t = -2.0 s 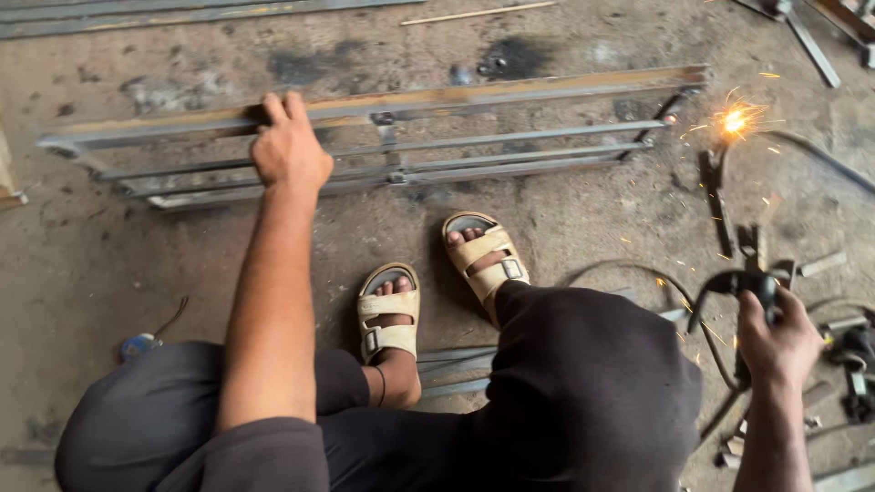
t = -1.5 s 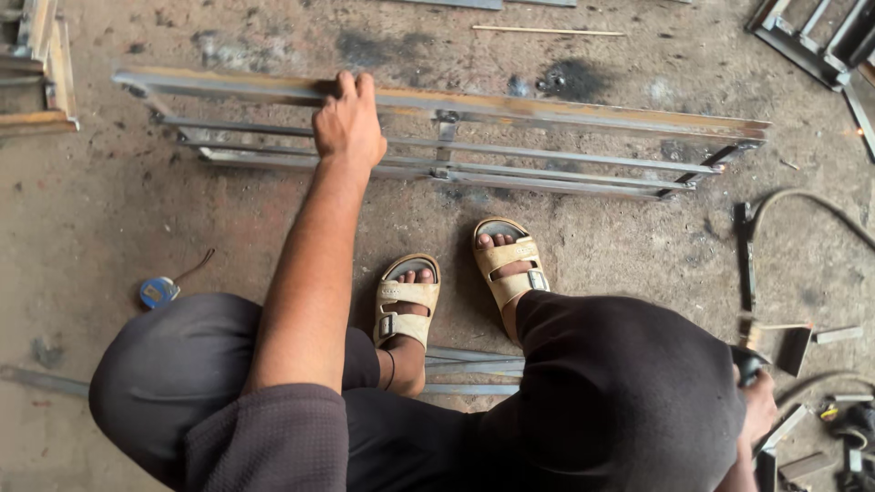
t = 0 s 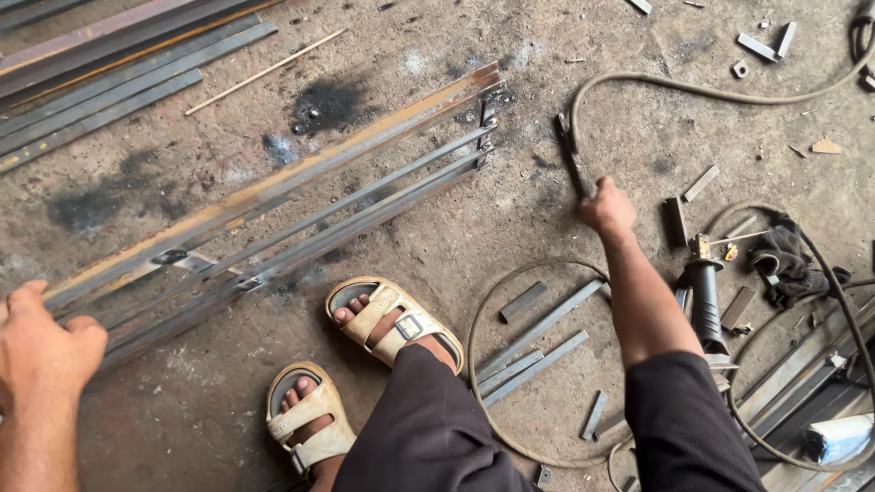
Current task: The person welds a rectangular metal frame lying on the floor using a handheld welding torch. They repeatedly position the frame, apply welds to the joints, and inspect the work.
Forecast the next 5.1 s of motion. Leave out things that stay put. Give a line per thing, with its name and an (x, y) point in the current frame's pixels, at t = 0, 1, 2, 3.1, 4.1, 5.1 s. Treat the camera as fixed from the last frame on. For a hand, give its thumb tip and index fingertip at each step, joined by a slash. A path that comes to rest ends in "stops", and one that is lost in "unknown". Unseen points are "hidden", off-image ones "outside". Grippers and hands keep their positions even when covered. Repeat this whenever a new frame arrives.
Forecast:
rectangular metal frame: (208, 268) (250, 269) (226, 266) (227, 260) stops
black welding electrode holder: (704, 290) (720, 326) (514, 250) (419, 255) (411, 259) (427, 253)
metal grounding strip on cable: (574, 161) (508, 151) stops
left hand: (73, 323)/(34, 295) (125, 284)/(99, 255) (101, 307)/(82, 279) (111, 294)/(82, 265) (109, 293)/(94, 268) (117, 298)/(87, 266)
right hand: (583, 200)/(599, 183) (704, 339)/(738, 334) (550, 288)/(538, 250) (444, 294)/(439, 256) (436, 303)/(432, 261) (451, 295)/(445, 251)

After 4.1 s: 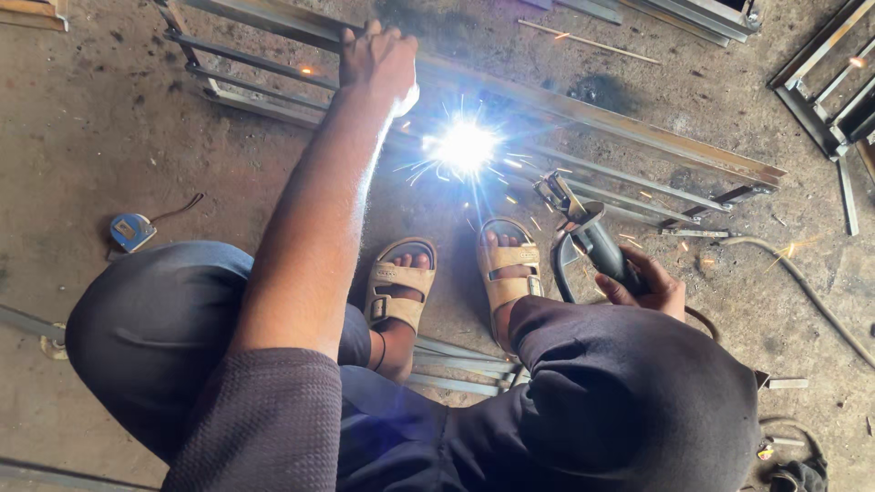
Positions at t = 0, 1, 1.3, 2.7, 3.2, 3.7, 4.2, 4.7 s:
rectangular metal frame: (479, 126) (471, 128) (470, 132) (471, 131) (470, 132) (475, 132) (459, 127) (479, 114)
black welding electrode holder: (593, 239) (614, 244) (624, 231) (610, 227) (607, 228) (678, 258) (755, 388) (775, 401)
left hand: (399, 78)/(403, 56) (393, 86)/(397, 52) (393, 88)/(395, 54) (399, 88)/(402, 63) (402, 88)/(404, 63) (397, 87)/(404, 51) (389, 84)/(385, 44) (364, 82)/(382, 52)
right hand: (601, 278)/(617, 250) (623, 281)/(639, 250) (632, 272)/(647, 243) (619, 268)/(634, 236) (616, 271)/(634, 235) (681, 308)/(703, 272) (736, 383)/(772, 386) (760, 360)/(797, 361)

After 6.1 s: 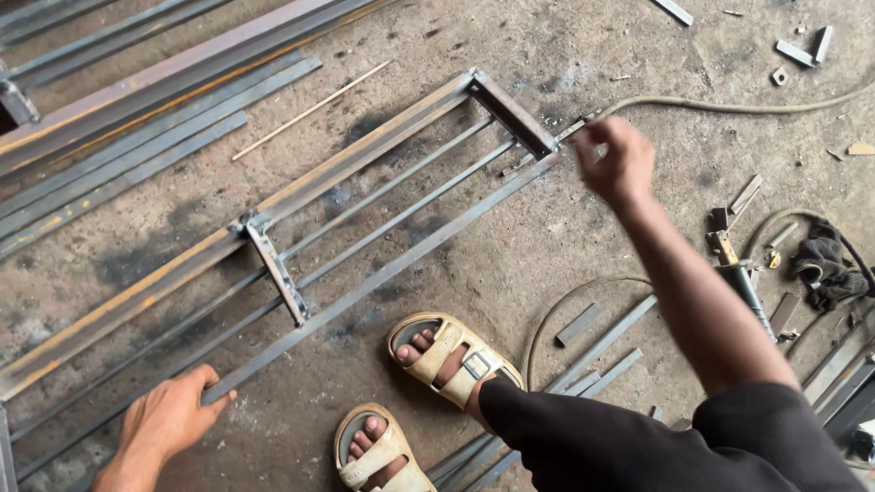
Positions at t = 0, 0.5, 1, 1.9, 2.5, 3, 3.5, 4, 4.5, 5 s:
rectangular metal frame: (276, 269) (287, 282) (294, 277) (280, 259) stops
black welding electrode holder: (738, 280) (738, 280) (738, 280) (755, 308) (660, 327) (619, 322) (607, 330) (605, 326) (599, 323) (596, 320)
metal grounding strip on cable: (552, 144) (571, 195) (575, 194) (540, 134) stops
left hand: (230, 397)/(210, 389) (236, 405)/(219, 397) (243, 387)/(231, 379) (79, 348)/(77, 354) (306, 460)/(289, 382) (302, 471)/(276, 373) (304, 449)/(287, 374) (303, 443)/(289, 371) stops
right hand: (577, 129)/(580, 130) (595, 174)/(586, 174) (567, 210)/(580, 209) (716, 320)/(768, 309) (632, 324)/(628, 309) (594, 307)/(604, 285) (586, 314)/(598, 292) stops

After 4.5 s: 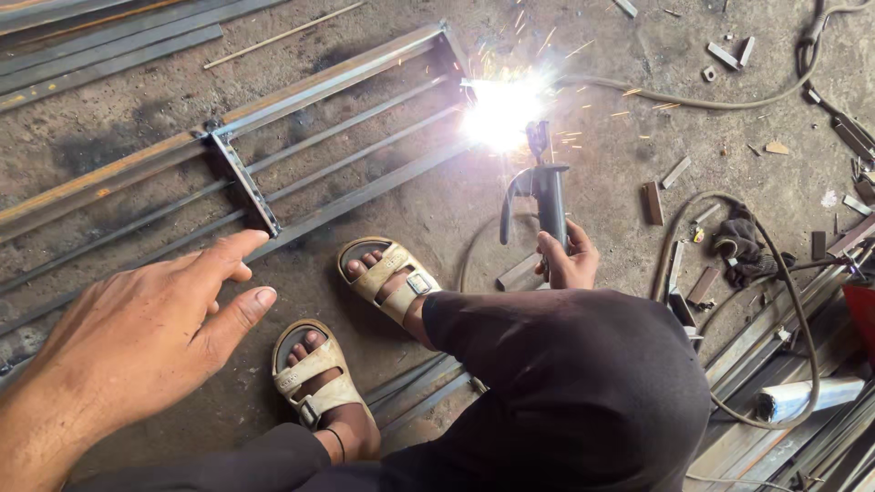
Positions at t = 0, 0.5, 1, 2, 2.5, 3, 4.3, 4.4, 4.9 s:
black welding electrode holder: (547, 198) (546, 198) (546, 198) (568, 164) (509, 71) (489, 66) stops
left hand: (259, 296)/(244, 237) (259, 294)/(246, 242) (256, 296)/(241, 241) (256, 295)/(247, 244) (238, 249)/(234, 209) (256, 207)/(253, 180) (251, 213)/(249, 183) (251, 212)/(249, 183) (253, 216)/(253, 192)
right hand: (544, 235)/(552, 218) (542, 235)/(552, 218) (543, 235)/(553, 218) (567, 211)/(572, 197) (511, 127)/(522, 109) (497, 127)/(511, 109) stops

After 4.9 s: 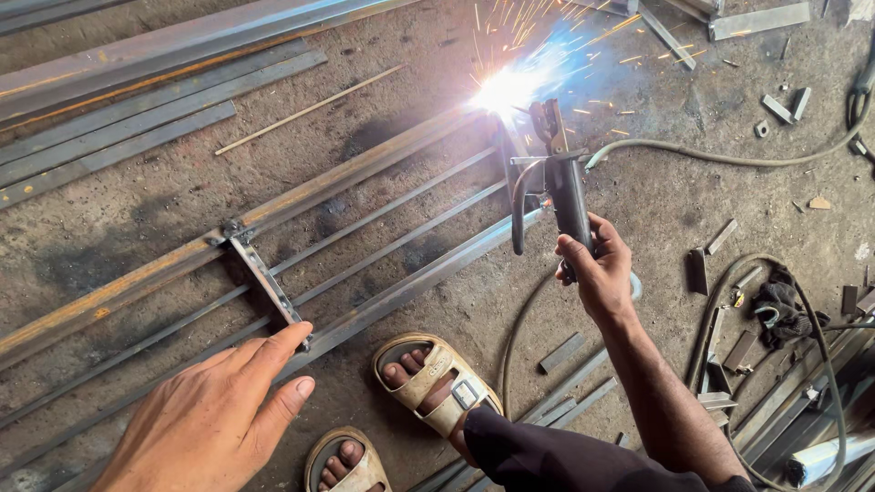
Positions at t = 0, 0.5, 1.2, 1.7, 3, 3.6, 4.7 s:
black welding electrode holder: (566, 190) (569, 187) (562, 191) (558, 193) outside (8, 458) outside
left hand: (301, 381)/(293, 329) (300, 382)/(293, 330) (305, 389)/(297, 340) outside/(290, 413) outside (120, 486)/(128, 482) outside/(96, 486)
right hand: (564, 239)/(574, 213) (566, 239)/(577, 210) (562, 243)/(574, 213) (561, 259)/(563, 220) outside (118, 449)/(19, 410) (96, 443)/outside

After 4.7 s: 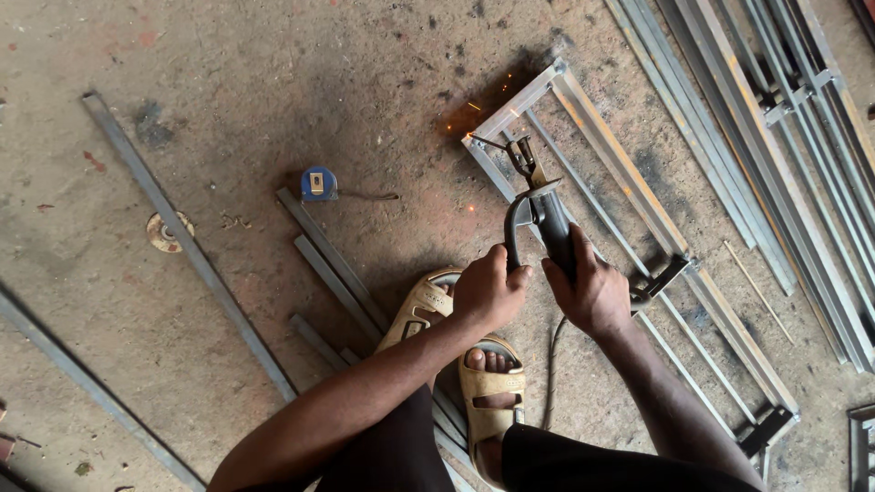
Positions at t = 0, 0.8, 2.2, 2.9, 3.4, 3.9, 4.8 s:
black welding electrode holder: (548, 219) (543, 225) (566, 202) (592, 143) (599, 160) (585, 147) (586, 151)
left hand: (530, 268)/(509, 265) (521, 270)/(504, 265) (536, 262)/(522, 235) (521, 286)/(524, 252) (508, 297)/(522, 264) (508, 291)/(519, 265) (504, 296)/(519, 273)
right hand: (550, 269)/(576, 226) (544, 276)/(570, 226) (560, 244)/(586, 207) (584, 188)/(615, 160) (578, 197)/(603, 166) (577, 189)/(608, 161) (576, 197)/(605, 167)

